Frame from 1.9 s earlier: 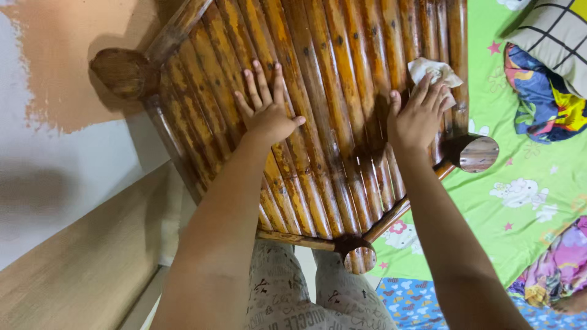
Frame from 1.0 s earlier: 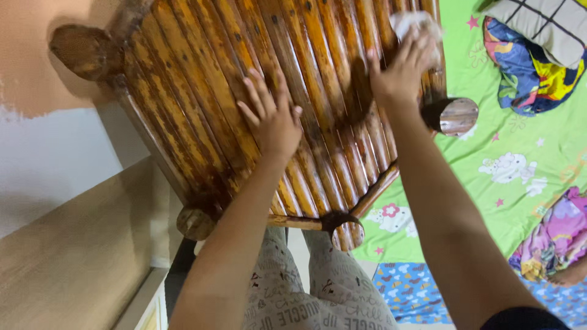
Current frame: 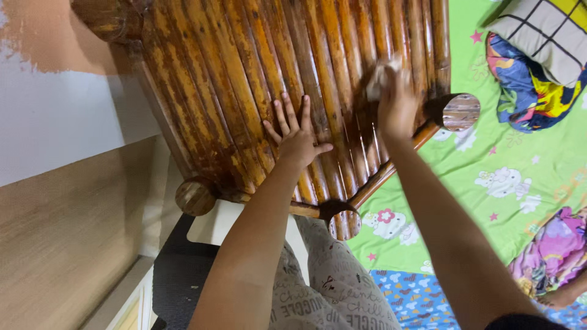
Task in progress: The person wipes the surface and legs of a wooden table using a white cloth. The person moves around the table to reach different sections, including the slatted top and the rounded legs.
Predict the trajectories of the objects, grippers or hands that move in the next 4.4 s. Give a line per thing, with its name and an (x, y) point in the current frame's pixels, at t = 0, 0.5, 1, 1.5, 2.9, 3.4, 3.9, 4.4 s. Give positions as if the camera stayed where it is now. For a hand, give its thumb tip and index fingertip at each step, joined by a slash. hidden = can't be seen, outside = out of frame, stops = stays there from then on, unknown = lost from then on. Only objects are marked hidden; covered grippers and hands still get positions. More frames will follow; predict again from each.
white cloth: (385, 78) (372, 58) (373, 166) (359, 168) (395, 168) (416, 149) (424, 148) (390, 182)
left hand: (334, 148)/(304, 95) (333, 147)/(303, 95) (332, 141)/(306, 100) (327, 186)/(295, 143) (342, 194)/(322, 172) (347, 191)/(332, 174) (360, 199)/(337, 181) (359, 204)/(337, 189)
right hand: (387, 81)/(384, 73) (377, 79)/(376, 54) (378, 174)/(367, 167) (363, 177)/(354, 172) (398, 178)/(391, 171) (415, 161)/(414, 148) (415, 161)/(412, 150) (404, 189)/(391, 180)

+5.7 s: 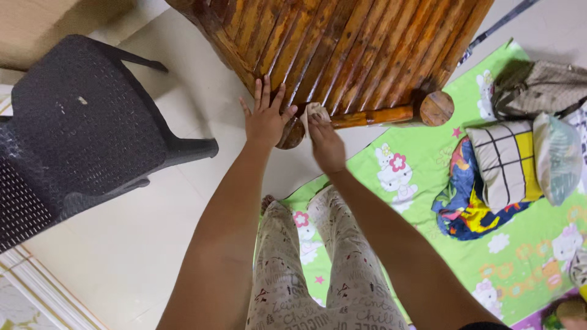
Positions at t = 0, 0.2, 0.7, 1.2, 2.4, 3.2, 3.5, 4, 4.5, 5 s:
white cloth: (315, 116) (360, 102) (296, 107) (300, 113) (437, 95) (432, 99) (438, 85) (446, 52) (427, 63) (452, 17)
left hand: (295, 108)/(281, 84) (292, 107)/(278, 83) (284, 114)/(286, 99) (285, 109)/(281, 92) (359, 129)/(370, 103) (367, 134)/(365, 98) (377, 122)/(371, 86) (392, 98)/(371, 44) (391, 91)/(367, 37) (393, 66)/(379, 15)
right hand: (320, 134)/(314, 120) (364, 118)/(357, 100) (296, 124)/(293, 115) (295, 139)/(291, 116) (408, 116)/(426, 96) (420, 116)/(421, 99) (422, 102)/(424, 88) (447, 57)/(455, 52) (429, 65)/(437, 65) (452, 25)/(459, 24)

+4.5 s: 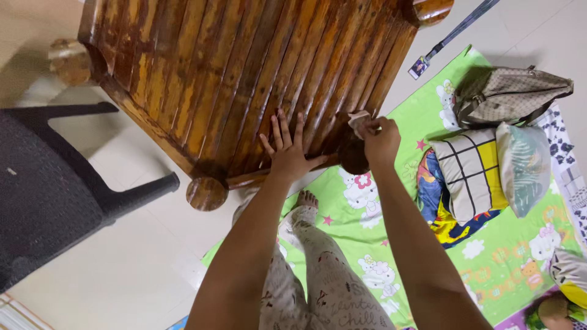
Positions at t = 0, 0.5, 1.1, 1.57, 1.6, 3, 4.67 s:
white cloth: (361, 124) (378, 81) (392, 40) (399, 72) (405, 63) outside outside
left hand: (327, 160)/(297, 114) (324, 140)/(302, 97) (328, 84)/(320, 28) (332, 82)/(324, 27) (332, 82)/(324, 28) (334, 77)/(326, 24) outside
right hand: (363, 126)/(371, 126) (379, 88)/(385, 88) (395, 49)/(397, 48) (399, 75)/(396, 79) (402, 66)/(401, 68) outside outside

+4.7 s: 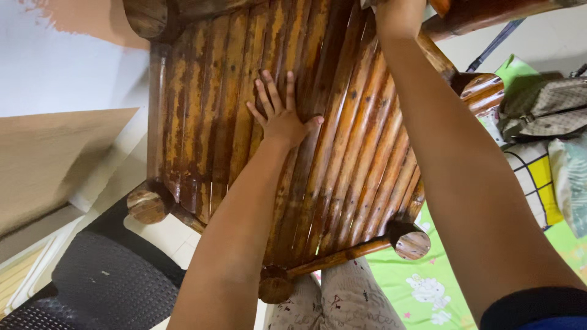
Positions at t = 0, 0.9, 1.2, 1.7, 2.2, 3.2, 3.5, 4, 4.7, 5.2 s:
white cloth: (369, 4) (352, 2) (413, 48) outside (376, 0) outside outside outside (201, 17) outside
left hand: (320, 119)/(285, 72) (317, 119)/(284, 72) (316, 119)/(282, 73) (317, 119)/(281, 74) (314, 117)/(279, 72) (317, 119)/(282, 73) (318, 118)/(282, 74) (313, 118)/(282, 73) (257, 131)/(195, 104) (256, 134)/(195, 106)
right hand: (382, 9)/outside (374, 13)/(376, 0) (413, 60)/(414, 50) outside (386, 17)/outside outside outside outside (226, 11)/outside outside

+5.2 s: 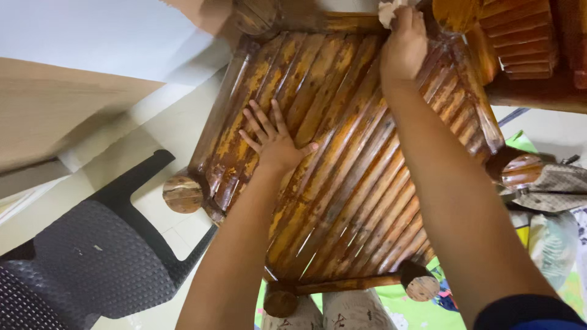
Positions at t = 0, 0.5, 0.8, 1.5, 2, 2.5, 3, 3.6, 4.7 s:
white cloth: (391, 12) (304, 18) (250, 22) (236, 126) (256, 219) (309, 236) (299, 254) (289, 289) (315, 268)
left hand: (319, 145)/(269, 100) (319, 148)/(269, 103) (318, 149)/(270, 104) (276, 196)/(265, 176) (270, 252)/(249, 238) (261, 252)/(238, 239) (263, 250)/(242, 237) (260, 236)/(240, 222) (294, 293)/(298, 292)

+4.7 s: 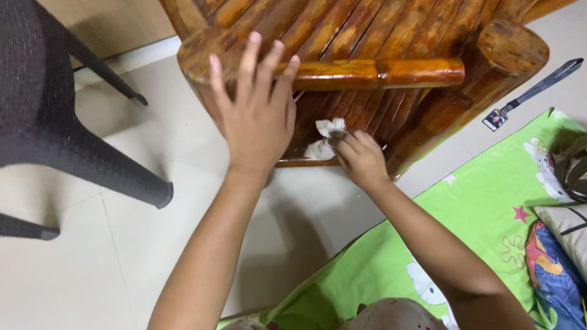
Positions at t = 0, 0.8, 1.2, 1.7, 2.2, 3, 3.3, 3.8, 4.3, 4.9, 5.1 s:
white cloth: (326, 139) (315, 145) (348, 148) (318, 148) (299, 141) (210, 101) (210, 92) (210, 81) (241, 123) (239, 117) (229, 93)
left hand: (284, 93)/(291, 57) (273, 117)/(285, 79) (282, 175)/(301, 148) (288, 175)/(302, 147) (292, 172)/(308, 157) (250, 148)/(205, 138) (254, 147)/(205, 128) (240, 153)/(217, 125) (206, 141)/(202, 116) (213, 133)/(216, 113) (206, 133)/(215, 115)
right hand: (339, 151)/(339, 147) (323, 156)/(323, 155) (349, 157)/(351, 153) (332, 160)/(327, 149) (304, 163)/(299, 153) (242, 97)/(223, 91) unknown

